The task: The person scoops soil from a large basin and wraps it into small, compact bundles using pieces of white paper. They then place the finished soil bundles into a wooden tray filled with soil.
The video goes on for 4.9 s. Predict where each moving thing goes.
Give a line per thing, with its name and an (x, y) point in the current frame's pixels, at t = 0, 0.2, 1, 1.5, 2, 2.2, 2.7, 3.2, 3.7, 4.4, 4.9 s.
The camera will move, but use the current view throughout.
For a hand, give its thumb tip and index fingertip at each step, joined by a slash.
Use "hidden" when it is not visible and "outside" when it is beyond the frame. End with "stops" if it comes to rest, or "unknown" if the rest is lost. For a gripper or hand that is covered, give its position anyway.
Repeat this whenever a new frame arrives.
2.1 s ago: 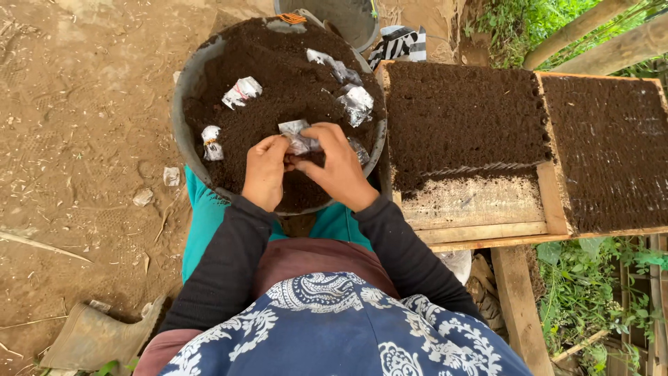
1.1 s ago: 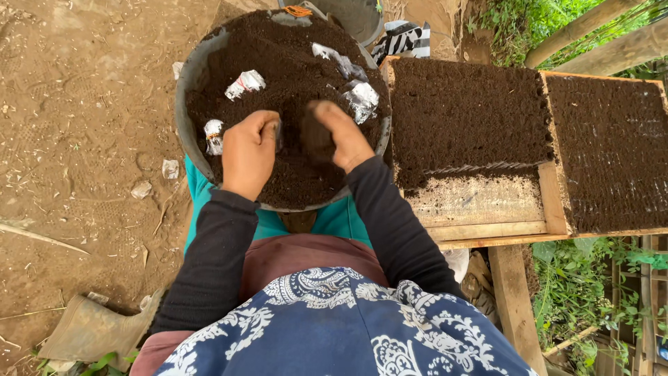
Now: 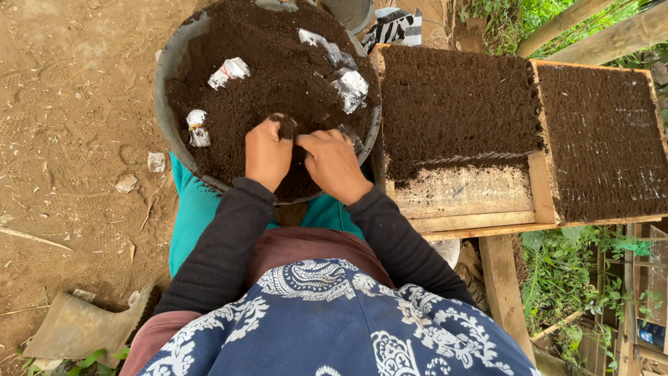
small clear plastic seedling bag: (283, 126) (273, 125) (271, 125) (261, 129) (265, 138) (269, 137) (251, 129) (261, 135) (304, 126) (415, 175) hidden
left hand: (279, 135)/(284, 131) (267, 127)/(276, 118) (272, 135)/(265, 121) (240, 103)/(259, 122) (244, 103)/(260, 123) (242, 116)/(263, 126) (230, 108)/(248, 121) (228, 101)/(254, 118) (239, 98)/(270, 107) (262, 104)/(268, 118) (255, 107)/(267, 117)
right hand: (308, 148)/(298, 139) (312, 148)/(316, 135) (300, 138)/(288, 135) (285, 130)/(289, 111) (296, 92)/(302, 79) (290, 84)/(297, 68) (281, 120)/(265, 104) (283, 100)/(286, 84) (310, 135)/(318, 115) (424, 171)/(422, 176) (352, 138)/(355, 137)

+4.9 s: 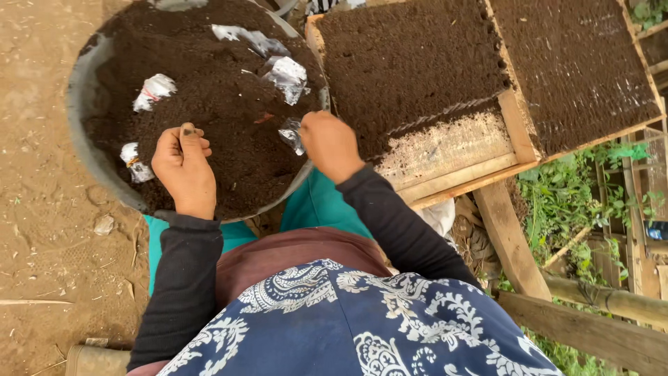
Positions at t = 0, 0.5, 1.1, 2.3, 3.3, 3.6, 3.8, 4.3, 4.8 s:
small clear plastic seedling bag: (293, 135) (229, 125) (225, 129) (222, 146) (228, 150) (234, 146) (234, 146) (224, 158) (183, 165)
left hand: (180, 129)/(199, 136) (167, 132)/(183, 134) (224, 140)/(228, 139) (219, 143)/(222, 136) (228, 153)/(231, 144) (233, 154)/(232, 140) (230, 154)/(229, 141) (195, 134)/(203, 133) (155, 133)/(183, 146)
right hand: (302, 130)/(306, 128) (235, 112)/(236, 112) (235, 121)/(241, 125) (235, 154)/(233, 146) (214, 91)/(241, 76) (235, 110)/(243, 88) (229, 122)/(222, 99) (231, 166)/(220, 159) (219, 166)/(215, 136)

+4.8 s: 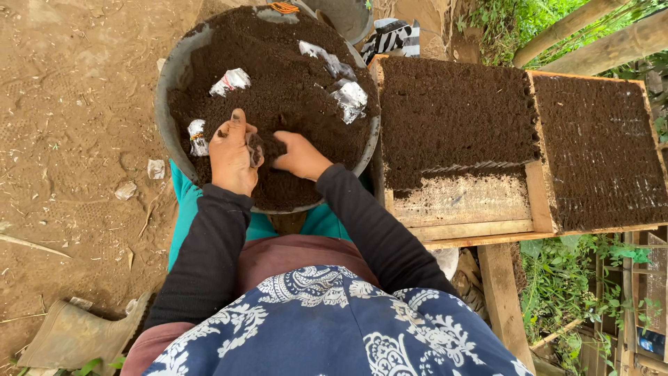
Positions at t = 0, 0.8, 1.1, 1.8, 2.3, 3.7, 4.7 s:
small clear plastic seedling bag: (255, 149) (264, 143) (257, 140) (268, 142) (442, 168) hidden hidden
small clear plastic seedling bag: hidden hidden hidden hidden hidden (339, 88) (311, 132)
left hand: (236, 116)/(254, 133) (239, 121)/(256, 134) (232, 116)/(253, 130) (230, 114)/(263, 118) (245, 113)/(257, 128) (257, 117)/(265, 125) (303, 139)/(307, 142)
right hand: (270, 161)/(273, 134) (284, 149)/(263, 136) (266, 155)/(263, 134) (271, 131)/(286, 115) (440, 162)/(448, 160) (351, 85)/(350, 87) (316, 122)/(317, 129)

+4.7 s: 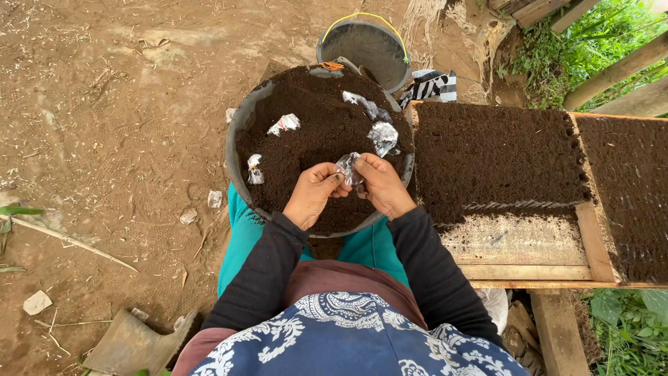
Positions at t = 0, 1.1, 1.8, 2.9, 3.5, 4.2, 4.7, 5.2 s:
small clear plastic seedling bag: (350, 169) (307, 164) (302, 172) (334, 180) (300, 177) (314, 178) (302, 168) (311, 175)
left hand: (343, 175)/(346, 177) (297, 161)/(302, 153) (296, 160)/(301, 149) (327, 177)/(332, 168) (290, 147)/(308, 158) (288, 159)/(306, 163) (282, 148)/(298, 162) (278, 153)/(303, 163)
right hand: (354, 160)/(355, 167) (332, 166)/(332, 159) (329, 152)/(328, 145) (343, 191)/(340, 184) (332, 201)/(323, 187) (325, 146)/(328, 130) (321, 170)/(322, 155) (321, 146)/(325, 131)

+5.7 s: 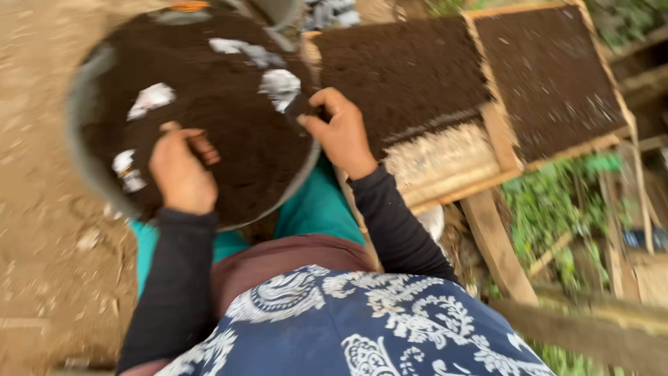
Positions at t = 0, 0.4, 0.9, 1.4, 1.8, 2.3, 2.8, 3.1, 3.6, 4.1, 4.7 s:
small clear plastic seedling bag: (301, 111) (410, 145) (389, 137) hidden hidden hidden hidden hidden hidden hidden hidden
small clear plastic seedling bag: hidden hidden hidden (278, 87) (273, 96) (238, 140) (224, 142) (184, 150) (212, 147) (224, 144) (225, 165)
left hand: (174, 129)/(198, 135) (183, 128)/(194, 139) (185, 133)/(198, 140) (170, 145)/(189, 150) (241, 136)/(235, 130) (239, 141)/(247, 148) (213, 145)/(218, 140) (163, 141)/(161, 133) (208, 149)/(211, 138) (227, 153)/(225, 142) (193, 135)/(219, 146)
right hand: (305, 122)/(312, 108) (412, 147)/(415, 144) (385, 131)/(387, 125) (283, 75)/(285, 74) (287, 91)/(287, 94) (249, 140)/(247, 134) (232, 134)/(229, 131) (198, 140)/(197, 113) (230, 88)/(230, 74) (233, 119)/(226, 98) (239, 165)/(225, 147)

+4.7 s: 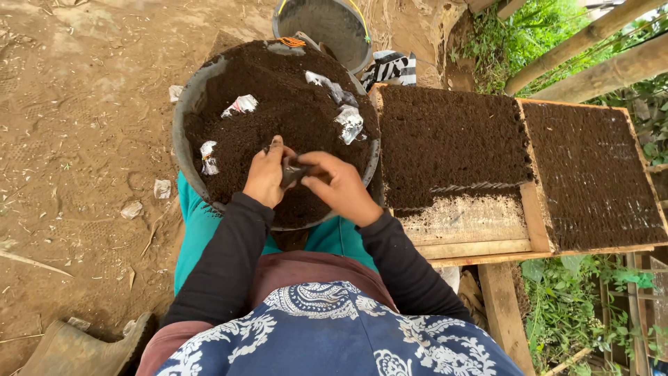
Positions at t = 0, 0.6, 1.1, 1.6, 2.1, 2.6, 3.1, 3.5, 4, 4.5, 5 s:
small clear plastic seedling bag: (293, 172) (278, 162) (281, 166) (277, 160) (284, 162) (287, 161) (306, 159) stops
left hand: (274, 141)/(291, 156) (245, 138)/(276, 151) (248, 140)/(267, 151) (253, 138)/(271, 150) (254, 137)/(276, 144) (249, 136)/(283, 138) (284, 141)/(291, 145) stops
right hand: (309, 175)/(302, 156) (307, 147)/(314, 130) (295, 131)/(299, 115) (287, 164)/(289, 147) (300, 120)/(308, 109) (290, 163)/(297, 154) (308, 164)/(312, 157) stops

